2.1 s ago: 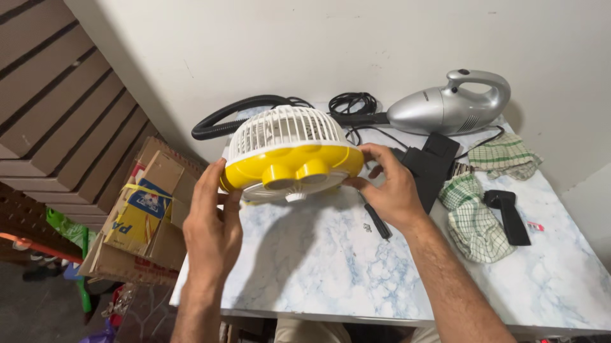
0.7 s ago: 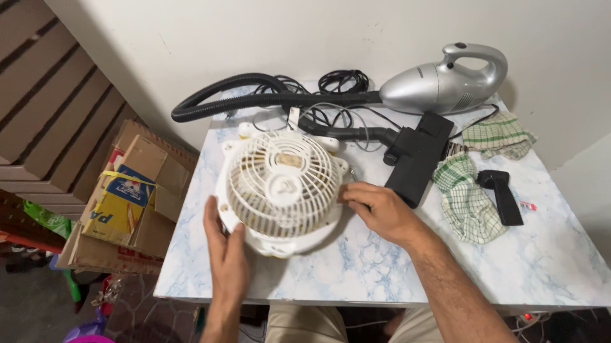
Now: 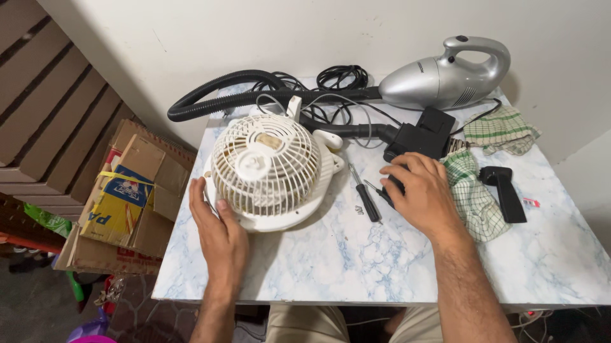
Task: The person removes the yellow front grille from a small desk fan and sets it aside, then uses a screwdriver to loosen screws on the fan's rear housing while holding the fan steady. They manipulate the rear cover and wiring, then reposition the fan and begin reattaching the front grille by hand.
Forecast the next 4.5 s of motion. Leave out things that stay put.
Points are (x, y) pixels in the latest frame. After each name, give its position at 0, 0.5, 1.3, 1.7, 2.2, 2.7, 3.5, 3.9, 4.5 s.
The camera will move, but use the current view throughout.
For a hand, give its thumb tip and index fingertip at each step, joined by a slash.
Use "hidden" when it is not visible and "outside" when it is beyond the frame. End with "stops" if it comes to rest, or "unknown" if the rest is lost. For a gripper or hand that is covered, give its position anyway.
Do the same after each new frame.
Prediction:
white and yellow desk fan: (270, 171) (268, 170) (248, 163) (237, 158) (237, 160) (222, 152) (221, 100) (225, 116) (223, 114)
left hand: (221, 200)/(201, 180) (307, 224)/(319, 195) (272, 239)/(282, 201) (261, 234)/(260, 205) (275, 234)/(281, 203) (264, 235)/(270, 201) (276, 196)/(282, 156) (275, 206)/(280, 169) (275, 203)/(279, 167)
right hand: (385, 184)/(385, 175) (387, 195)/(384, 189) (369, 158)/(345, 142) (361, 152)/(354, 148) (360, 163)/(353, 156) (307, 180)/(294, 167) (309, 158)/(299, 133) (304, 177)/(294, 150) (309, 183)/(278, 158)

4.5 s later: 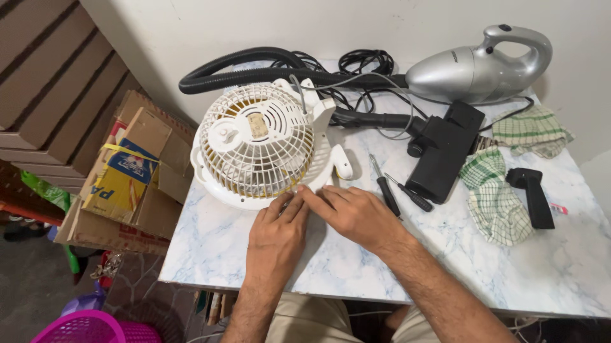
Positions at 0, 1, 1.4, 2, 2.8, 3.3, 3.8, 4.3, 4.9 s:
short black screwdriver: (411, 194) (411, 194) (411, 194) (411, 194) (411, 194) (385, 178) (345, 173) (334, 180) (331, 190)
right hand: (325, 206)/(303, 186) (324, 202)/(325, 195) (326, 203)/(326, 195) (320, 201)/(325, 193) (416, 214)/(428, 204) (390, 185)/(393, 167) (352, 170)/(348, 151) (340, 180)/(335, 160) (325, 195)/(323, 172)

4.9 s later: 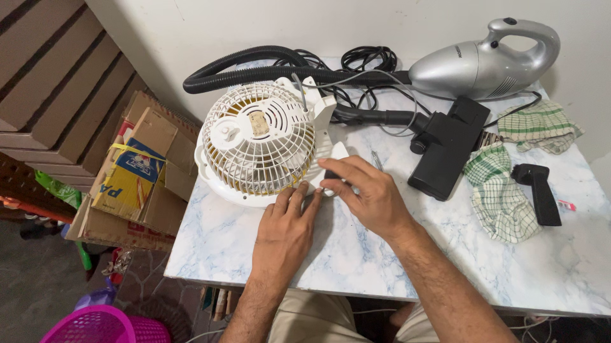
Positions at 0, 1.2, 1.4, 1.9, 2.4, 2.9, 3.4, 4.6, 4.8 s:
right hand: (325, 185)/(323, 161) (326, 184)/(321, 157) (329, 182)/(321, 160) (320, 184)/(312, 161) (326, 182)/(316, 156) (317, 184)/(307, 156) (326, 181)/(319, 161) (386, 166)/(382, 151) (393, 172)/(384, 158)

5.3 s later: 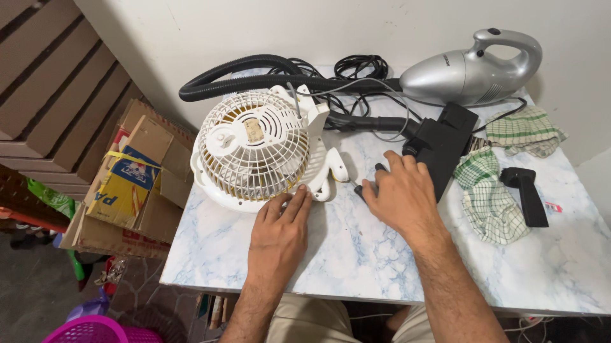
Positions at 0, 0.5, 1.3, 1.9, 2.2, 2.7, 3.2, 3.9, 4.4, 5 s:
long black-handled screwdriver: (361, 191) (358, 193) (348, 172) (335, 169) (334, 170) (326, 168) (325, 167) (323, 166) (329, 167) (317, 169)
right hand: (365, 185)/(381, 183) (353, 196)/(367, 190) (350, 175)/(347, 159) (338, 170)/(340, 145) (338, 172)/(339, 145) (319, 177)/(321, 148) (318, 179)/(320, 154) (325, 175)/(319, 152) (325, 180)/(321, 149) (310, 184)/(306, 159)

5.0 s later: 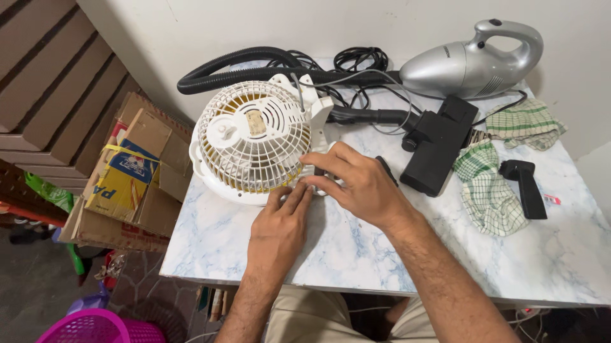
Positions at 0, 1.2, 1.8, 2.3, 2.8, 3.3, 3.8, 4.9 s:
white and yellow desk fan: (259, 141) (250, 149) (246, 146) (252, 147) (266, 158) (267, 160) (270, 163) (275, 162)
long black-handled screwdriver: (320, 171) (387, 189) (383, 186) (410, 186) stops
left hand: (299, 214)/(306, 187) (339, 185)/(331, 145) (332, 179)/(319, 171) (318, 225)/(317, 191) (323, 254)/(314, 223) (261, 225)/(229, 201) (277, 227)/(219, 190) (295, 226)/(227, 193)
right hand: (310, 184)/(305, 158) (383, 179)/(392, 175) (372, 195)/(373, 187) (381, 194)/(380, 190) (385, 200)/(382, 197) (382, 198)/(385, 193) (339, 233)/(333, 224) (408, 179)/(409, 166)

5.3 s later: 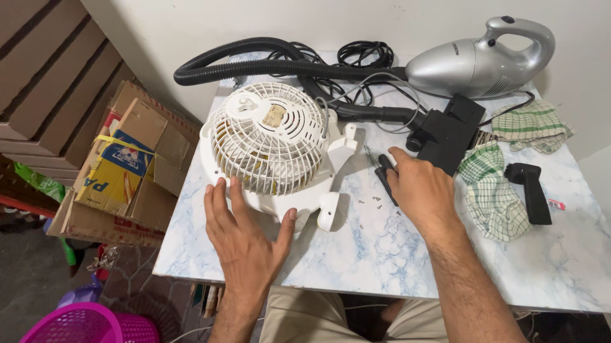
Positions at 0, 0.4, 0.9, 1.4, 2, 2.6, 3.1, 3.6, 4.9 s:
short black screwdriver: (388, 166) (385, 150) (341, 191) (341, 196) (342, 199) (338, 198) (334, 197) (333, 193) (335, 190)
left hand: (290, 214)/(233, 183) (318, 236)/(308, 206) (317, 234)/(319, 212) (323, 233)/(319, 209) (320, 231)/(317, 208) stops
right hand: (391, 172)/(393, 151) (385, 162)/(389, 138) (351, 197)/(349, 178) (347, 207)/(348, 168) (336, 207)/(336, 181) (333, 208)/(333, 177) (343, 207)/(338, 181) (348, 205)/(339, 180) (328, 209)/(328, 176)

